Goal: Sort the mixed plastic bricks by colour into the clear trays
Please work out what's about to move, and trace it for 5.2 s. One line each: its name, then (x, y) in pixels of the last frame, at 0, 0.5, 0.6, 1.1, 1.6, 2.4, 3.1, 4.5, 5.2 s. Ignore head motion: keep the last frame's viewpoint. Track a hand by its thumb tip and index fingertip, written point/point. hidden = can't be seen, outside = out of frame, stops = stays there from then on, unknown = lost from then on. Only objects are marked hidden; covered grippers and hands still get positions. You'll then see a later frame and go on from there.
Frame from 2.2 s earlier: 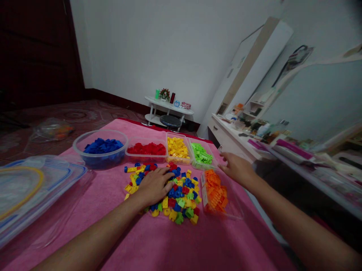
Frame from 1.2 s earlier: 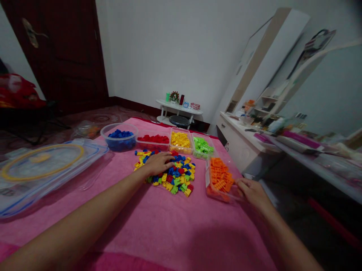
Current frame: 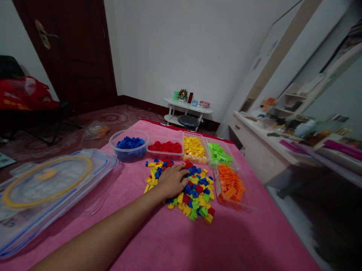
left hand: (190, 180)/(191, 174) (184, 178)/(190, 179) (183, 176)/(189, 177) (175, 175)/(182, 174) (174, 178)/(184, 179) unknown

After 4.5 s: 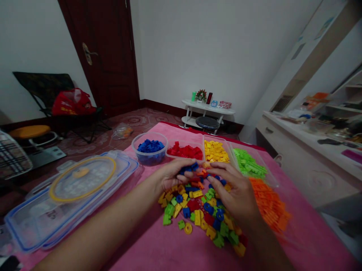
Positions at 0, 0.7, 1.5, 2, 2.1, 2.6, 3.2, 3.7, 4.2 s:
handful of blue bricks: hidden (180, 176) (186, 173) (190, 176) (190, 177) (195, 180) (170, 144) hidden hidden
right hand: (210, 178)/(204, 172) (195, 196)/(184, 188) (203, 180)/(200, 177) (206, 180)/(203, 177) (207, 182)/(203, 179) (210, 177)/(208, 172) (212, 172)/(209, 169) (210, 177)/(206, 175) (224, 216)/(218, 206)

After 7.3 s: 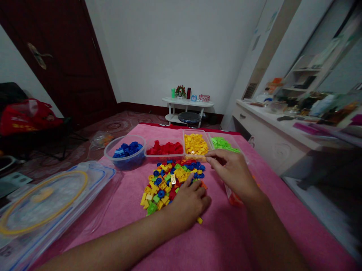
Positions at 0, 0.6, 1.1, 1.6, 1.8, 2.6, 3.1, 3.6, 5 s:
left hand: (206, 205)/(209, 203) (175, 172)/(179, 171) (161, 164)/(166, 164) (167, 166)/(172, 165) (168, 165)/(172, 165) (175, 172)/(181, 168) (174, 172)/(179, 170) (174, 170)/(180, 166) (176, 167)/(179, 164)
right hand: (209, 158)/(204, 158) (197, 178)/(191, 175) (200, 180)/(194, 178) (193, 175)/(197, 170) (191, 171)/(195, 169) (194, 165)/(193, 160) (208, 178)/(204, 177) (183, 174)/(177, 164) (185, 171)/(185, 170)

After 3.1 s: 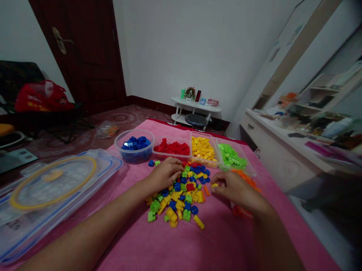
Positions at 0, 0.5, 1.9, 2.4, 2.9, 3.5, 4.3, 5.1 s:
left hand: (180, 173)/(185, 172) (181, 170)/(187, 168) (185, 168)/(187, 166) (188, 172)/(194, 166) (182, 172)/(187, 171) (181, 173)/(186, 172) (182, 174)/(186, 175) (184, 162)/(186, 157)
right hand: (215, 184)/(211, 182) (189, 176)/(184, 165) (192, 173)/(191, 172) (203, 164)/(199, 163) (237, 133)/(232, 135) (198, 173)/(195, 168) (194, 172)/(190, 167) (193, 161)/(192, 161)

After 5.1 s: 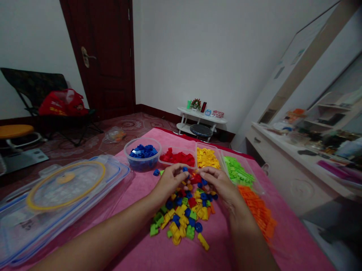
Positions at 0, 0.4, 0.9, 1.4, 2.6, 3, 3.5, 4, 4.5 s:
small bunch of blue bricks: (186, 171) (184, 178) (172, 164) hidden hidden hidden hidden hidden hidden
handful of red bricks: hidden hidden hidden hidden (192, 177) (200, 176) (187, 179) (174, 147) hidden
left hand: (190, 174)/(192, 169) (186, 174)/(192, 174) (180, 163)/(185, 162) (167, 152)/(171, 150) (184, 169)/(185, 164) (185, 165)/(189, 166) (189, 171)/(195, 171) (182, 152)/(184, 143) (181, 181)/(187, 180)
right hand: (200, 173)/(198, 174) (200, 175)/(196, 175) (199, 169)/(198, 170) (191, 197)/(192, 194) (199, 187)/(194, 183) (203, 179)/(198, 174) (198, 176)/(187, 170) (203, 174)/(197, 171) (189, 187)/(187, 183)

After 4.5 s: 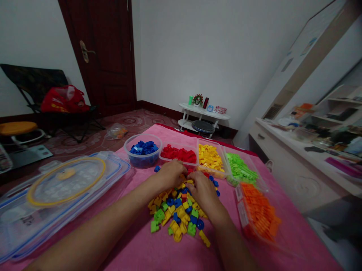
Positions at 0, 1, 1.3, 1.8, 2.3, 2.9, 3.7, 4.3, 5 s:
chunky yellow brick: hidden hidden hidden hidden (183, 188) (185, 171) (185, 159) (209, 154) hidden
small yellow brick: hidden hidden hidden hidden hidden hidden (193, 172) (214, 167) hidden
left hand: (182, 178)/(188, 177) (188, 178)/(189, 176) (190, 172)/(191, 171) (180, 186)/(182, 183) (184, 194)/(185, 187) (188, 178)/(188, 170) (191, 163)/(187, 165) (214, 162)/(216, 152) (201, 186)/(206, 186)
right hand: (190, 184)/(188, 180) (194, 180)/(190, 177) (214, 165)/(218, 155) (210, 200)/(205, 191) (200, 191)/(196, 188) (198, 172)/(195, 169) (197, 171)/(195, 174) (219, 168)/(217, 164) (211, 183)/(211, 180)

